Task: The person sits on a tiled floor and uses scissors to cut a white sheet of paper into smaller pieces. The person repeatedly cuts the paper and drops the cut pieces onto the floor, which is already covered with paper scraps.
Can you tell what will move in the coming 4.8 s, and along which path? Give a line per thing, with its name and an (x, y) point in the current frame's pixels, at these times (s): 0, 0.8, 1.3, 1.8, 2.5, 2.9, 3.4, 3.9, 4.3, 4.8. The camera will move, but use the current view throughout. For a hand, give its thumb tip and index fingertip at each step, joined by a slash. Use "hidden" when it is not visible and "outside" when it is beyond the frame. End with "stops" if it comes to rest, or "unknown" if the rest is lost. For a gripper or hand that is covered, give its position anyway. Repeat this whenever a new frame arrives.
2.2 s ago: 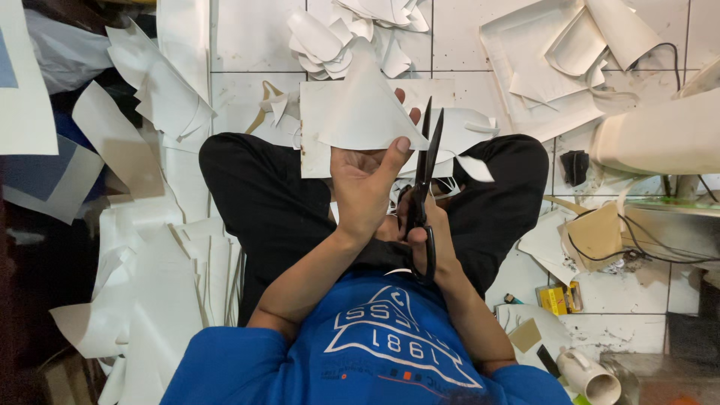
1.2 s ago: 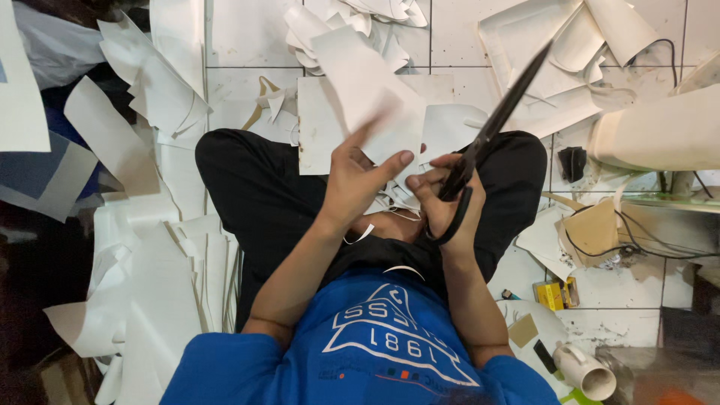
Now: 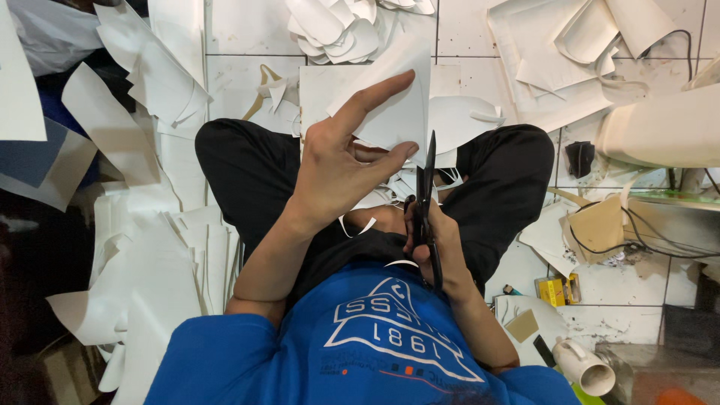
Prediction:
large black scissors: (424, 205) (427, 206) (430, 213) (432, 213) (430, 214) (431, 211) (431, 210) (429, 215) stops
white paper sheet: (394, 104) (395, 100) (393, 104) (400, 115) (395, 111) (403, 122) (413, 113) (413, 113) (425, 118) (430, 124)
left hand: (410, 146)/(404, 83) (413, 147)/(407, 83) (411, 143)/(391, 68) (414, 157)/(396, 87) (427, 162)/(404, 95) (424, 162)/(404, 90) (424, 156)/(405, 82) (412, 163)/(409, 79) (418, 170)/(419, 88) (411, 171)/(419, 90)
right hand: (425, 255)/(407, 221) (420, 254)/(418, 243) (424, 260)/(416, 244) (425, 258)/(418, 245) (424, 260)/(410, 230) (426, 256)/(418, 244) (425, 263)/(411, 233) (425, 264)/(420, 252) (424, 268)/(411, 248) (422, 269)/(419, 257)

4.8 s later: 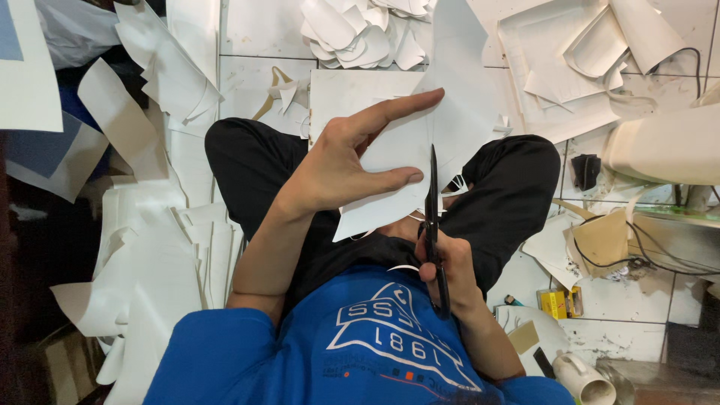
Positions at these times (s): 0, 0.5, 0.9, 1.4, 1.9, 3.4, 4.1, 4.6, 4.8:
large black scissors: (433, 225) (428, 229) (429, 228) (430, 231) (430, 229) (460, 180) (440, 209) stops
white paper sheet: (441, 129) (446, 135) (444, 136) (456, 146) (455, 147) (416, 99) stops
leaf-shaped white paper piece: hidden hidden hidden hidden hidden (392, 163) (406, 185) (409, 180) (411, 180)
left hand: (420, 175)/(432, 96) (416, 169)/(436, 96) (412, 172)/(437, 102) (419, 190)/(450, 115) (412, 192)/(446, 121) (407, 159)/(403, 111) (417, 187)/(422, 134) (420, 179)/(419, 123) (422, 181)/(421, 123)
right hand: (426, 273)/(423, 262) (431, 282)/(416, 263) (426, 276)/(423, 266) (425, 277)/(419, 265) (428, 270)/(426, 260) (441, 227)/(425, 201) (446, 278)/(413, 225) (445, 282)/(421, 230) (443, 279)/(427, 240)

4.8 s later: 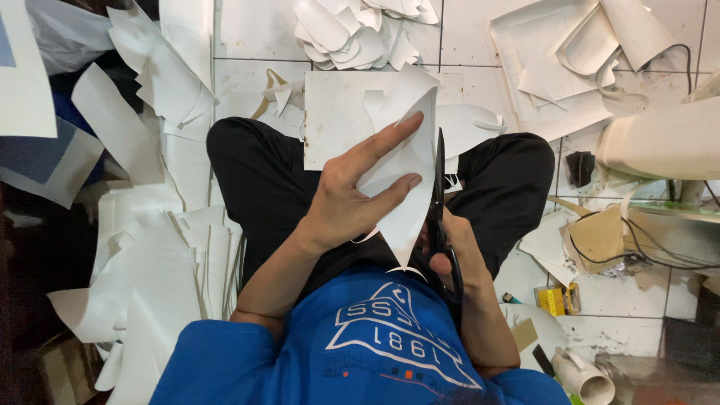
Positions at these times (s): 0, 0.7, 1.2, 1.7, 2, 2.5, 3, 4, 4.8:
large black scissors: (439, 210) (446, 210) (457, 194) (508, 145) (460, 167) (490, 183) (487, 184) (474, 137) (413, 217)
white paper sheet: (405, 92) (405, 92) (405, 92) (405, 92) (405, 92) (405, 92) (405, 115) (397, 124) (362, 68)
leaf-shaped white paper piece: (405, 178) (415, 194) (408, 161) (403, 106) (370, 70) (390, 20) hidden hidden hidden
left hand: (417, 179)/(414, 120) (427, 197)/(433, 137) (418, 176)/(406, 104) (422, 166)/(414, 124) (397, 124)/(377, 75) (406, 11)/outside (400, 104)/(388, 91) (356, 115)/(350, 103) (407, 130)/(379, 66)
right hand: (440, 276)/(424, 238) (436, 265)/(426, 237) (451, 241)/(430, 236) (431, 176)/(452, 161) (446, 195)/(428, 175) (474, 201)/(468, 199) (467, 205)/(474, 200) (424, 173)/(458, 158) (411, 258)/(392, 221)

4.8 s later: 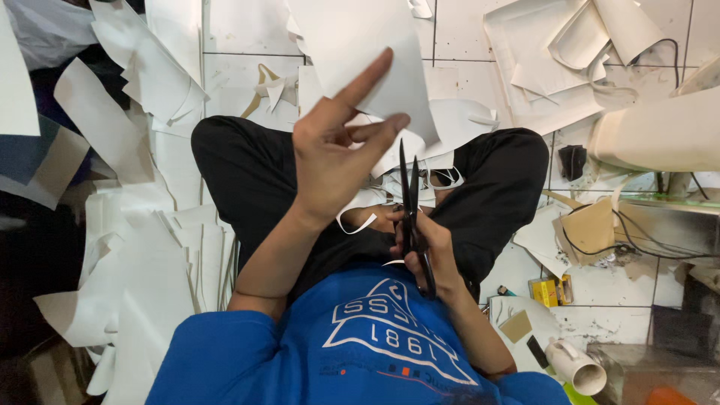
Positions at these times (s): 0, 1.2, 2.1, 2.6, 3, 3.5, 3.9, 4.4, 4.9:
large black scissors: (411, 214) (427, 206) (429, 210) (432, 205) (421, 213) (423, 211) (434, 210) (431, 205) (534, 164)
white paper sheet: (366, 62) (391, 81) (384, 73) (401, 99) (382, 131) (388, 150) (403, 177) (399, 175) (377, 177)
left hand: (405, 126)/(377, 61) (421, 162)/(405, 106) (416, 158)/(393, 104) (418, 178)/(409, 122) (408, 155)/(391, 92) (408, 165)/(402, 104) (419, 190)/(420, 131) (415, 189)/(420, 125) (386, 197)/(403, 150)
right hand: (409, 254)/(389, 218) (418, 257)/(412, 240) (417, 256)/(414, 241) (427, 251)/(414, 237) (420, 260)/(412, 248) (417, 259)/(415, 246) (430, 255)/(403, 197) (414, 243)/(419, 238) (458, 180)/(484, 168)

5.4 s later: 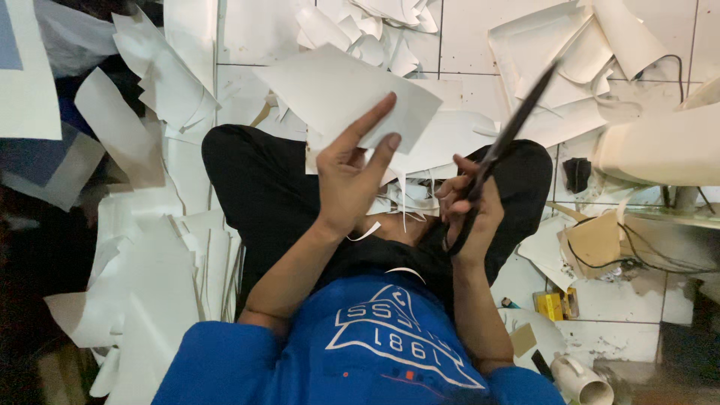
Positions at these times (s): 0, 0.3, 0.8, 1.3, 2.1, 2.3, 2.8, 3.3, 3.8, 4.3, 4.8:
large black scissors: (493, 158) (429, 213) (424, 215) (425, 213) (427, 210) (424, 212) (432, 212) (428, 209) (433, 206) stops
white paper sheet: (349, 99) (319, 66) (355, 81) (368, 89) (374, 89) (367, 92) (385, 118) (384, 120) (394, 128) (393, 125) (401, 135)
left hand: (396, 138)/(385, 101) (382, 120)/(360, 87) (406, 144)/(393, 104) (415, 154)/(408, 112) (418, 156)/(411, 112) (421, 156)/(401, 95) (423, 162)/(416, 119) (415, 156)/(404, 100) (425, 165)/(421, 120) (421, 144)/(406, 99) (420, 160)/(415, 108)
right hand: (458, 204)/(459, 160) (413, 247)/(420, 213) (416, 255)/(399, 211) (432, 267)/(403, 226) (421, 262)/(418, 250) (417, 261)/(416, 250) (428, 257)/(415, 240) (424, 262)/(418, 251) (427, 256)/(416, 238) (427, 262)/(416, 247) (430, 259)/(422, 246)

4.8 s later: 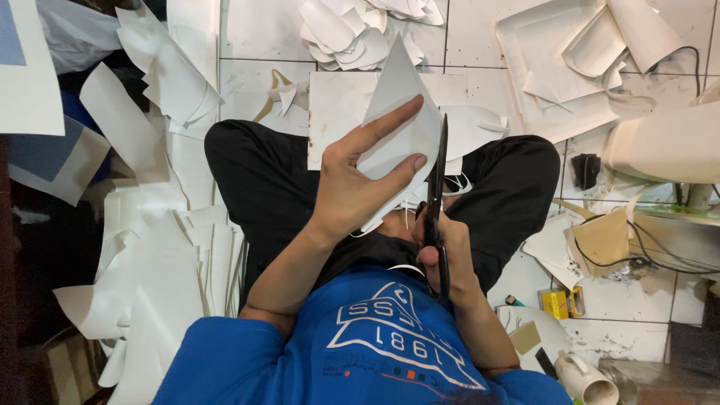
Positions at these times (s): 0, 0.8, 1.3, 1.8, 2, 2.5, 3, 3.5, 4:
large black scissors: (435, 206) (440, 209) (442, 208) (443, 204) (445, 200) (479, 167) (519, 136) (497, 141) (502, 150)
white paper sheet: (402, 133) (406, 150) (411, 160) (412, 167) (415, 177) (404, 146) (399, 134) hidden hidden
left hand: (421, 158)/(416, 105) (420, 171)/(421, 108) (422, 185)/(424, 113) (418, 189)/(428, 124) (422, 196)/(435, 136) (389, 132)/(398, 123) (392, 143)/(398, 141) (405, 64)/(405, 50) (398, 146)/(386, 140)
right hand: (431, 258)/(424, 244) (434, 261)/(424, 245) (438, 259)/(425, 243) (436, 249)/(430, 241) (435, 253)/(428, 231) (434, 206)/(431, 189) (489, 149)/(498, 151) (473, 164)/(485, 165) (474, 159)/(490, 167)

